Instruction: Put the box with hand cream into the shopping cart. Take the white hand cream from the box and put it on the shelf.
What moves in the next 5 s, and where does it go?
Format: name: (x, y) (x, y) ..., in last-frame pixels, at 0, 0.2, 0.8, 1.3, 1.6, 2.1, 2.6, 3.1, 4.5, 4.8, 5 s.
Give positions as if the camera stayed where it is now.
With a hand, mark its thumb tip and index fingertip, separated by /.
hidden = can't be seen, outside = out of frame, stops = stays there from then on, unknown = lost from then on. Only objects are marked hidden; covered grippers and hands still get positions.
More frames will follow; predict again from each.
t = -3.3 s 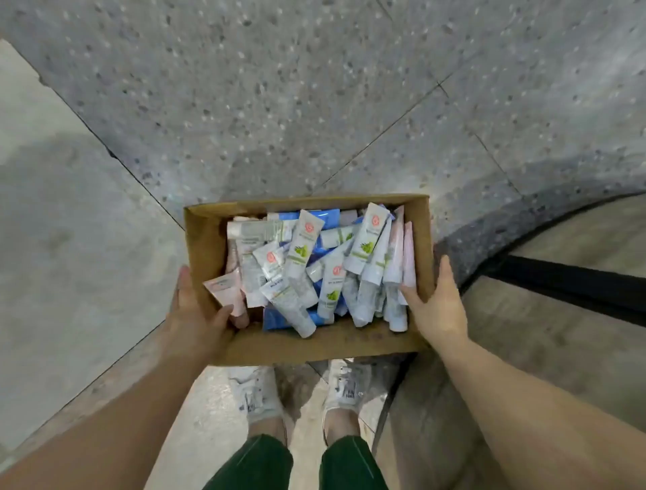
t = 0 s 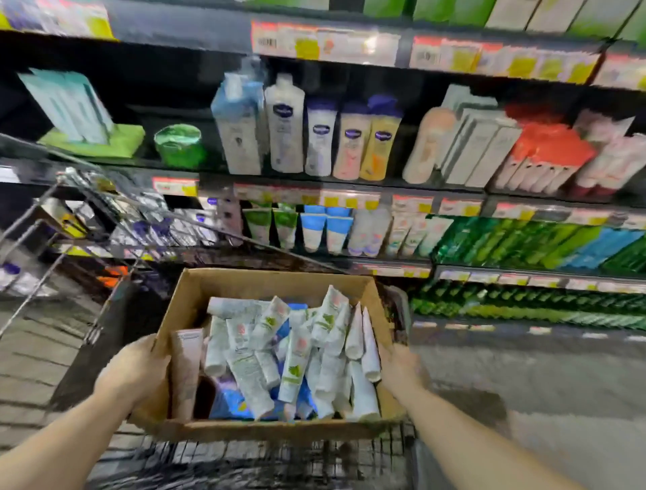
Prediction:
cardboard box of hand cream: hidden (277, 363) (293, 355) (302, 343) (298, 342) (298, 342) (298, 342) (298, 342) hidden hidden hidden
white hand cream tube with green print: hidden (324, 329) (335, 328) (335, 316) (335, 317) (337, 312) (326, 316) (359, 315) (639, 199) outside outside
white hand cream tube with green print: hidden (333, 341) (342, 339) (342, 325) (343, 323) (343, 323) (343, 323) (341, 333) (591, 190) outside outside
white hand cream tube with green print: hidden (296, 367) (308, 354) (309, 340) (312, 338) (312, 338) (312, 338) hidden hidden hidden hidden

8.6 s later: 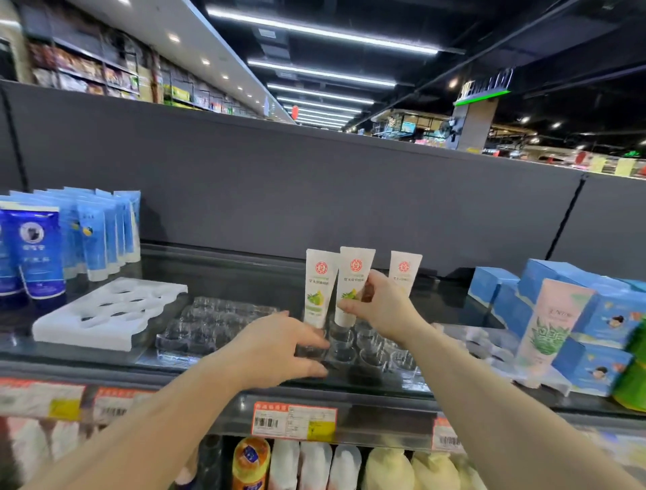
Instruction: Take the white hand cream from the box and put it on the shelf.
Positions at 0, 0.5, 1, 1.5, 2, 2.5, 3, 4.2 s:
left hand: (328, 360)/(334, 336) (326, 356)/(334, 334) (326, 357)/(334, 335) (330, 358)/(334, 332) (303, 343)/(263, 304) outside unknown
right hand: (338, 301)/(346, 283) (335, 301)/(343, 284) (334, 305)/(347, 293) (351, 313)/(365, 285) (333, 327)/(340, 297) outside unknown

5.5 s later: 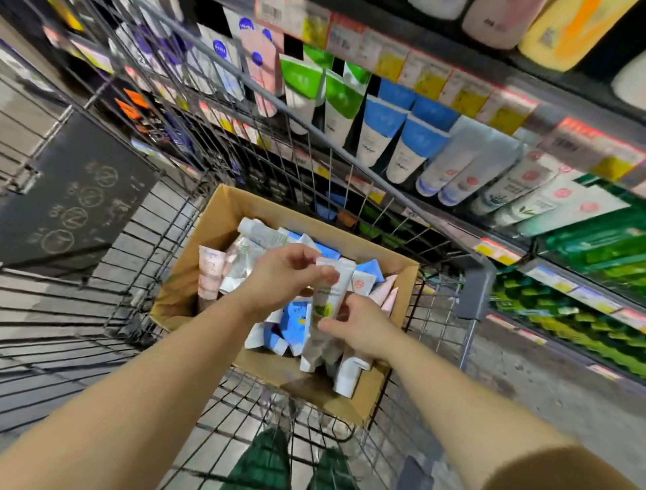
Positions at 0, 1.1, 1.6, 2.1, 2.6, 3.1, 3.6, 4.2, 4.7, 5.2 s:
white hand cream tube with green print: (329, 291) (392, 265) outside hidden hidden hidden hidden hidden hidden hidden
left hand: (331, 266)/(324, 268) (314, 292)/(331, 279) outside unknown
right hand: (316, 320)/(326, 311) (366, 295)/(377, 279) outside unknown

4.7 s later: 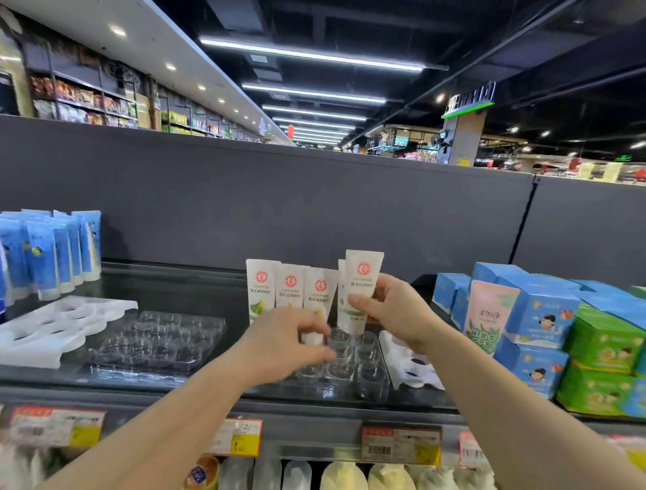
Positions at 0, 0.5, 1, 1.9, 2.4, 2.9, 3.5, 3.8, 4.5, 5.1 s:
white hand cream tube with green print: (358, 291) (345, 303) (335, 300) stops
left hand: (337, 349)/(336, 326) (326, 374)/(330, 360) (319, 369)/(324, 354) (317, 369)/(323, 355) (319, 371)/(323, 358) (296, 363)/(301, 336) unknown
right hand: (348, 297)/(345, 283) (333, 308)/(334, 295) (326, 305)/(327, 291) (324, 321)/(328, 301) (361, 284)/(360, 287) (329, 292)/(328, 297) unknown

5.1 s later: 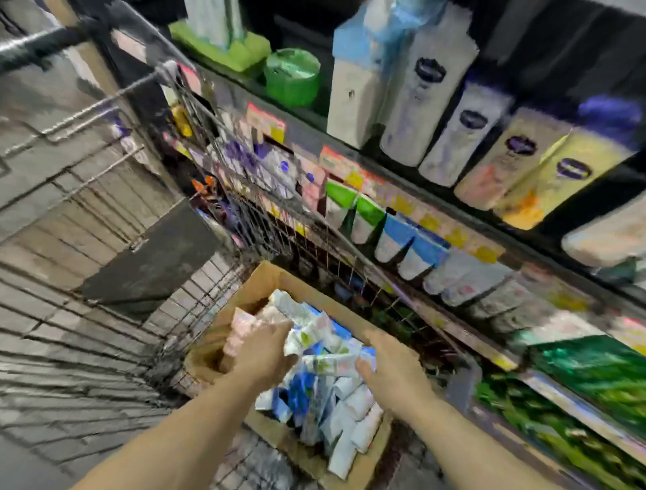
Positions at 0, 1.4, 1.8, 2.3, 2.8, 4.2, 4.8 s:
white hand cream tube with green print: (308, 335) (385, 359) (402, 343) outside hidden hidden hidden
white hand cream tube with green print: (335, 365) (339, 364) (354, 338) outside hidden hidden hidden
left hand: (298, 350)/(291, 319) (327, 372)/(317, 369) (352, 362)/(344, 355) outside unknown
right hand: (355, 357)/(362, 327) (368, 366)/(370, 363) (386, 359)/(390, 356) outside unknown

